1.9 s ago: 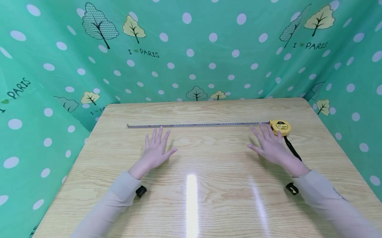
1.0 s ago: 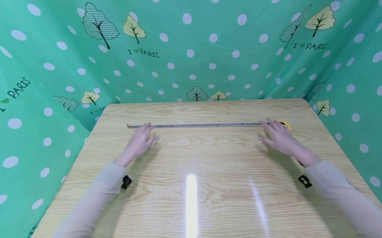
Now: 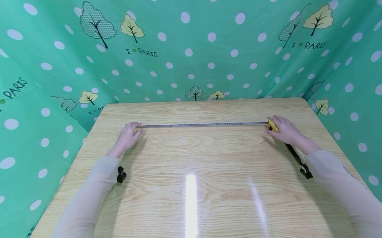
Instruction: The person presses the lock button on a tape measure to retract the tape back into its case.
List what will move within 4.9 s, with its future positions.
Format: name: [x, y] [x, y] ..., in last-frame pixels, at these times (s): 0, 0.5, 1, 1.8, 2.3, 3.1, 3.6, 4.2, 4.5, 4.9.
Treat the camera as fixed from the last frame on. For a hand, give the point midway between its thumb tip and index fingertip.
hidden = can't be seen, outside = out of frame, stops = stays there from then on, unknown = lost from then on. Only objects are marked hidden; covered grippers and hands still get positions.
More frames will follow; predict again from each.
yellow tape measure: [276, 126] [277, 125] [276, 125] [276, 124] [275, 125] [276, 127] [278, 126] [281, 126] [283, 127] [286, 130]
left hand: [139, 126] [133, 125] [130, 125] [129, 125] [129, 127] [126, 130] [121, 129] [115, 131] [113, 132] [110, 132]
right hand: [266, 124] [269, 123] [270, 123] [271, 125] [272, 126] [273, 128] [275, 127] [278, 128] [280, 129] [281, 133]

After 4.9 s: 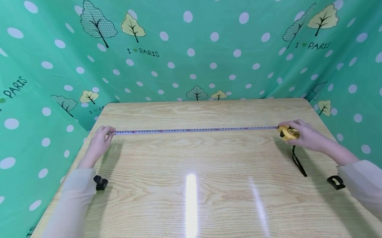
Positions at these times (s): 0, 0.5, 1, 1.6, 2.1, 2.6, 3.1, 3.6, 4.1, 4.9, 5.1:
yellow tape measure: [289, 133] [291, 133] [291, 134] [292, 135] [290, 136] [289, 136] [287, 137] [287, 137] [285, 137] stops
left hand: [110, 133] [112, 135] [111, 134] [112, 135] [112, 135] [113, 136] [114, 136] [116, 135] [118, 135] [121, 135] [122, 135]
right hand: [284, 134] [286, 141] [287, 144] [289, 146] [284, 143] [284, 137] [281, 137] [281, 138] [279, 138] stops

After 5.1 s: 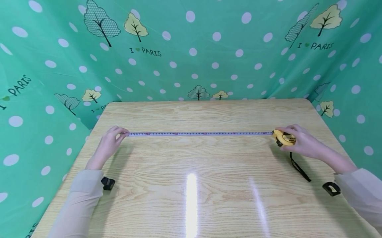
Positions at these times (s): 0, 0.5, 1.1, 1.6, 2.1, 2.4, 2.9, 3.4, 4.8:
yellow tape measure: [284, 138] [283, 138] [281, 139] [279, 138] [277, 137] [276, 137] [274, 137] [272, 138] [267, 139]
left hand: [124, 134] [126, 134] [129, 134] [131, 133] [131, 133] [132, 134] [134, 134] [136, 133] [143, 136]
right hand: [278, 139] [277, 139] [275, 140] [273, 138] [271, 138] [270, 139] [267, 138] [266, 139] [261, 140]

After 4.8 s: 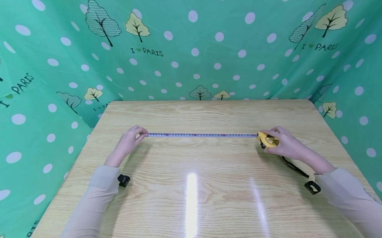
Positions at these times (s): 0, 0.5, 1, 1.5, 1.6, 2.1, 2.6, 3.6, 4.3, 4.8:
yellow tape measure: [269, 140] [267, 141] [266, 140] [265, 140] [265, 140] [265, 140] [264, 141] [261, 140] stops
left hand: [144, 135] [146, 136] [149, 136] [151, 135] [152, 135] [156, 135] [161, 136] [165, 134] [169, 134] [173, 134]
right hand: [262, 141] [261, 141] [260, 141] [260, 141] [259, 140] [259, 141] [258, 141] [255, 140] stops

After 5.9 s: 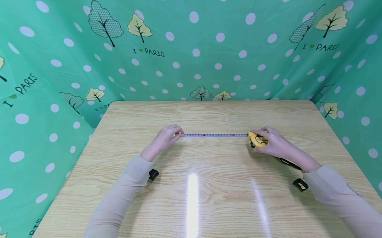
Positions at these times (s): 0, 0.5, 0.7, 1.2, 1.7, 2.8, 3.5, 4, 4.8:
yellow tape measure: [258, 140] [256, 140] [256, 140] [254, 140] [253, 140] [251, 140] [248, 140] [246, 140] [243, 141]
left hand: [181, 136] [184, 136] [185, 136] [188, 137] [188, 136] [190, 137] [193, 138] [194, 138] [200, 139]
right hand: [252, 141] [250, 141] [250, 141] [248, 141] [246, 141] [244, 141] [242, 141] [239, 141] [237, 142]

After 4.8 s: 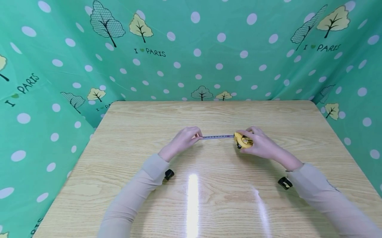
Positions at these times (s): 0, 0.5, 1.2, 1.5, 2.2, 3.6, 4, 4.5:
yellow tape measure: [244, 141] [242, 141] [239, 141] [238, 141] [235, 142] [234, 142] [237, 141] [239, 140]
left hand: [201, 139] [204, 139] [210, 140] [211, 140] [214, 140] [208, 137] [201, 138] [195, 138]
right hand: [238, 142] [235, 142] [233, 143] [232, 143] [229, 144] [228, 144] [232, 143] [234, 142]

